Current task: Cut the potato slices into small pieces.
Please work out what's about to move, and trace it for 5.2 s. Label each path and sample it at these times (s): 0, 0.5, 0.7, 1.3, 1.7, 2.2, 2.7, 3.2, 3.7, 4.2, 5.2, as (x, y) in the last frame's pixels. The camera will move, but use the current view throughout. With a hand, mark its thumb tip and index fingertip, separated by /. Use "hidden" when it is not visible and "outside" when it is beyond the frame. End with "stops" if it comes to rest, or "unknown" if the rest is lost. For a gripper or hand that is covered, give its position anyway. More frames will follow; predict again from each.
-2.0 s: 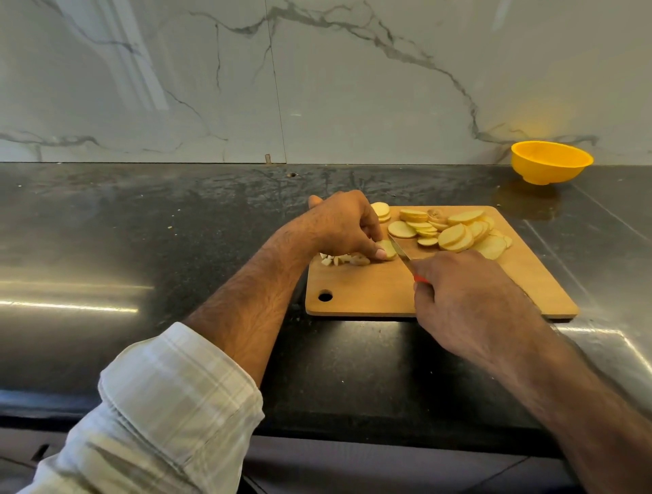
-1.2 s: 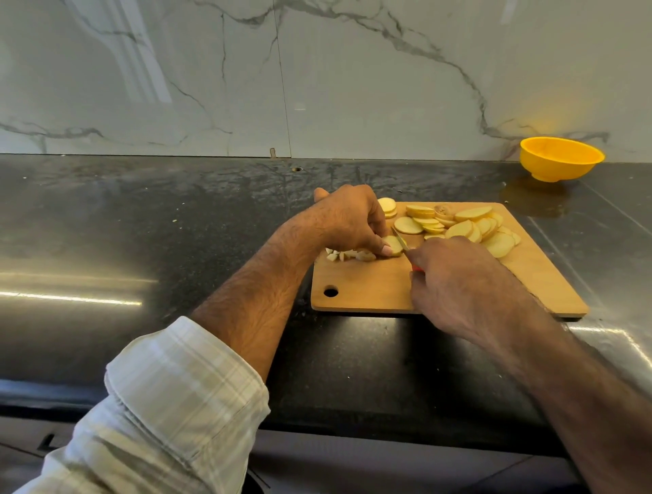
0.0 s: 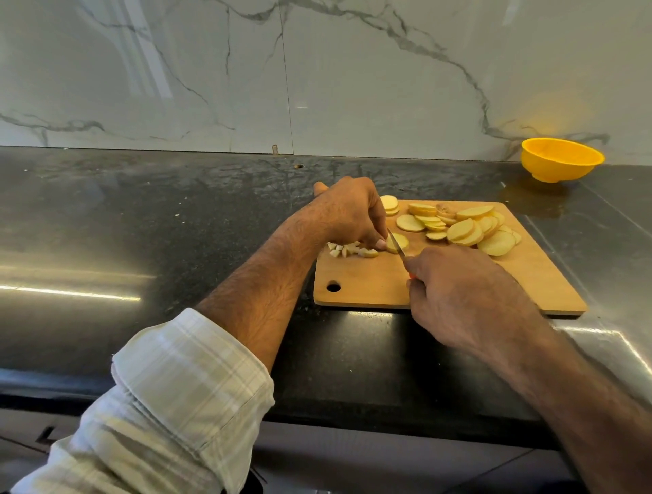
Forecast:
red-handled knife: (403, 259) (405, 257) (403, 263) (437, 249) (430, 260) (412, 260) (404, 251) (392, 244) (397, 258) (392, 252) (428, 242)
round potato slice: (396, 243) (395, 242) (394, 242) (394, 242) (393, 237) (392, 240) (391, 237) (390, 239) (386, 237) (387, 234) (381, 239)
left hand: (385, 242)/(381, 236) (384, 242)/(381, 234) (386, 242)/(381, 234) (386, 249)/(406, 217) (400, 240)/(388, 225) (390, 242)/(387, 230) (383, 243)/(383, 229) (380, 242)/(379, 233) (379, 239)/(374, 231) (376, 239)/(374, 234) (369, 221)/(373, 218)
right hand: (404, 284)/(401, 274) (401, 270)/(398, 262) (403, 276)/(412, 280) (434, 253)/(431, 235) (427, 268)/(423, 242) (408, 271)/(408, 268) (404, 267)/(404, 261) (394, 288)/(397, 273) (395, 271)/(395, 260) (389, 263)/(388, 246) (427, 247)/(422, 236)

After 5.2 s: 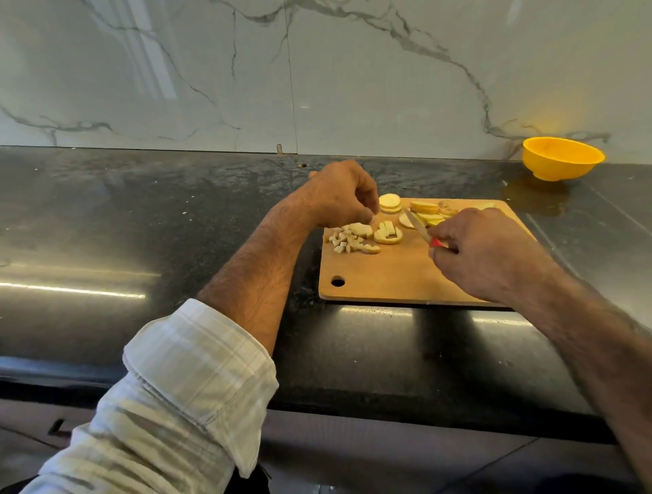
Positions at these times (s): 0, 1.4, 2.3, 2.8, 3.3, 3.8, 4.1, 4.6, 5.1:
red-handled knife: (430, 238) (422, 245) (444, 244) (445, 253) (435, 265) (432, 259) (428, 266) (424, 259) (421, 254)
round potato slice: (406, 220) (406, 220) (416, 226) (418, 238) stops
left hand: (372, 219)/(375, 215) (381, 193)/(375, 202) (395, 225)/(395, 219) (410, 236)/(405, 231) (413, 241)/(409, 233) (407, 240)/(407, 234) (407, 241)/(406, 236) (399, 245)/(402, 241) (396, 242)/(398, 236)
right hand: (429, 243)/(423, 233) (424, 247)/(413, 232) (448, 249)/(440, 232) (446, 268)/(438, 238) (431, 283)/(427, 259) (428, 273)/(425, 252) (424, 284)/(421, 261) (421, 274)/(418, 254) (415, 272)/(414, 251)

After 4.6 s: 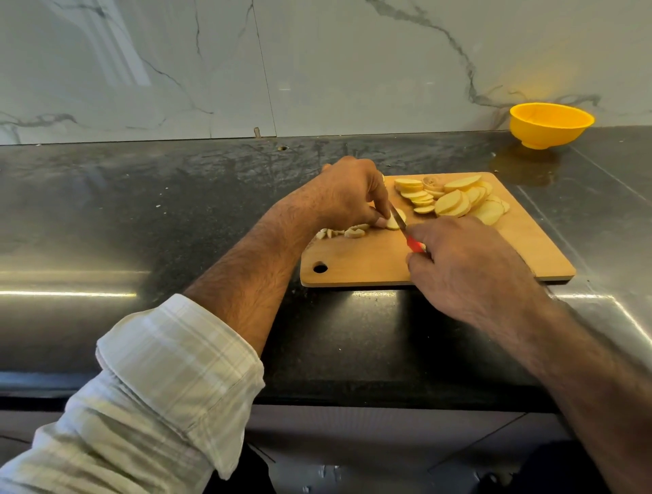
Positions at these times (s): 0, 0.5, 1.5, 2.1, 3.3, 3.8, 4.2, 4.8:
red-handled knife: (409, 237) (406, 232) (397, 241) (428, 230) (429, 242) (414, 233) (408, 239) (401, 240)
left hand: (384, 224)/(386, 220) (381, 222)/(382, 216) (363, 216)/(372, 216) (376, 219)/(389, 196) (400, 217)/(394, 209) (396, 218)/(391, 210) (388, 215)/(385, 210) (384, 217)/(377, 210)
right hand: (406, 253)/(403, 233) (399, 251)/(399, 230) (395, 261)/(399, 248) (425, 239)/(422, 212) (425, 255)/(420, 233) (409, 248)/(409, 233) (400, 269)/(401, 250) (395, 260)/(396, 237)

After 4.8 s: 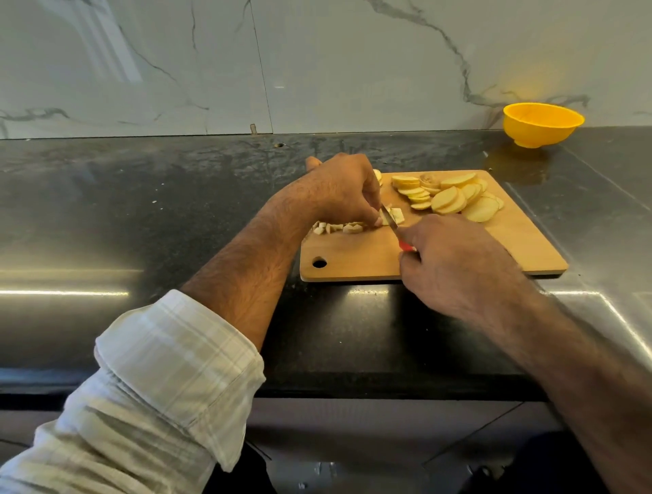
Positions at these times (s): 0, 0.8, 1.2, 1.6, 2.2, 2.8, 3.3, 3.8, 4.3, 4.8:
red-handled knife: (399, 236) (411, 234) (411, 222) (427, 236) (392, 223) (418, 211) (417, 212) (426, 232) (419, 232) (419, 238)
round potato slice: (392, 216) (386, 215) (383, 217) (382, 222) (366, 223) hidden hidden hidden hidden hidden
round potato slice: (377, 175) (377, 175) (377, 175) (377, 175) (377, 175) (375, 175) (369, 163) (387, 202) (393, 214) (392, 213)
left hand: (382, 214)/(375, 206) (366, 185)/(358, 185) (334, 175)/(320, 181) (352, 173)/(336, 194) (346, 165)/(348, 165) (372, 177)/(379, 161) (370, 163)/(369, 152) (389, 192)/(393, 182) (385, 217)/(390, 203) (391, 219)/(392, 201)
right hand: (394, 256)/(394, 234) (405, 245)/(404, 227) (410, 230)/(405, 206) (426, 246)/(421, 228) (398, 227)/(388, 208) (419, 213)/(418, 201) (420, 215)/(418, 206) (425, 242)/(427, 215) (416, 247)/(415, 229) (410, 254)/(411, 229)

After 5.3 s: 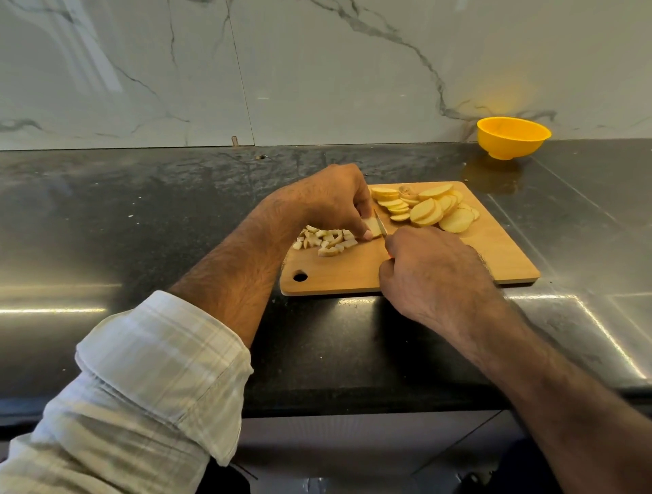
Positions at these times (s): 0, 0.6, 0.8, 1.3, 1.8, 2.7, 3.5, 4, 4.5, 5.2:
red-handled knife: (385, 234) (386, 248) (379, 236) (384, 240) (396, 251) (375, 238) (378, 248) (385, 228) (413, 252) (398, 247)
left hand: (370, 231)/(369, 216) (367, 230)/(367, 215) (364, 231)/(367, 216) (360, 228)/(362, 221) (375, 243)/(376, 222) (364, 228)/(361, 219) (357, 222)/(357, 218) (358, 221)/(362, 210) (370, 231)/(373, 216) (368, 229)/(368, 218)
right hand: (377, 271)/(384, 259) (378, 272)/(384, 259) (379, 267)/(391, 265) (375, 260)/(380, 244) (385, 267)/(393, 251) (380, 267)/(389, 265) (369, 267)/(372, 247) (382, 236)/(377, 222) (410, 262)/(409, 240) (395, 258)/(390, 246)

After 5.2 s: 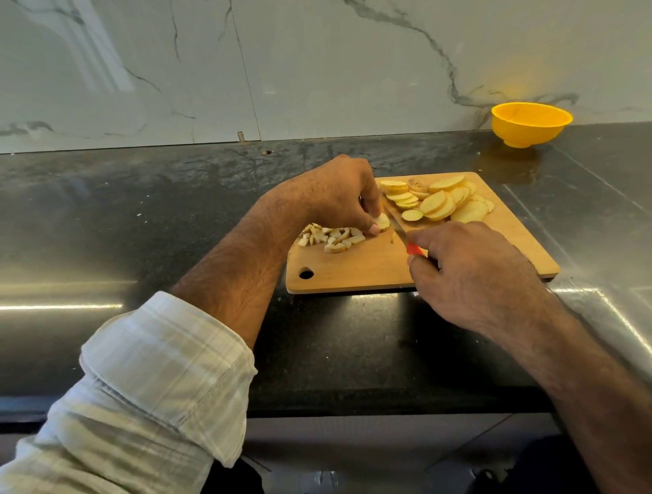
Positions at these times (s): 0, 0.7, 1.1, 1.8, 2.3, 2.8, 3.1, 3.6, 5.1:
red-handled knife: (407, 242) (397, 235) (384, 240) (385, 245) (378, 230) (378, 244) (374, 233) (394, 237) (387, 239)
round potato slice: (381, 221) (378, 223) (382, 221) (381, 219) (378, 217) (378, 218) (375, 215) (365, 219) (359, 227)
left hand: (376, 224)/(376, 213) (367, 224)/(371, 217) (368, 225)/(370, 218) (368, 226)/(368, 218) (365, 227)/(367, 218) (360, 223)/(361, 218) (361, 222)/(361, 218) (348, 189)/(337, 189) (337, 181)/(333, 179)
right hand: (404, 255)/(399, 242) (391, 244)/(392, 233) (375, 269)/(379, 250) (380, 257)/(378, 244) (375, 240)/(378, 229) (374, 259)/(374, 243) (372, 245)/(371, 225) (394, 246)/(391, 226) (385, 244)/(383, 237)

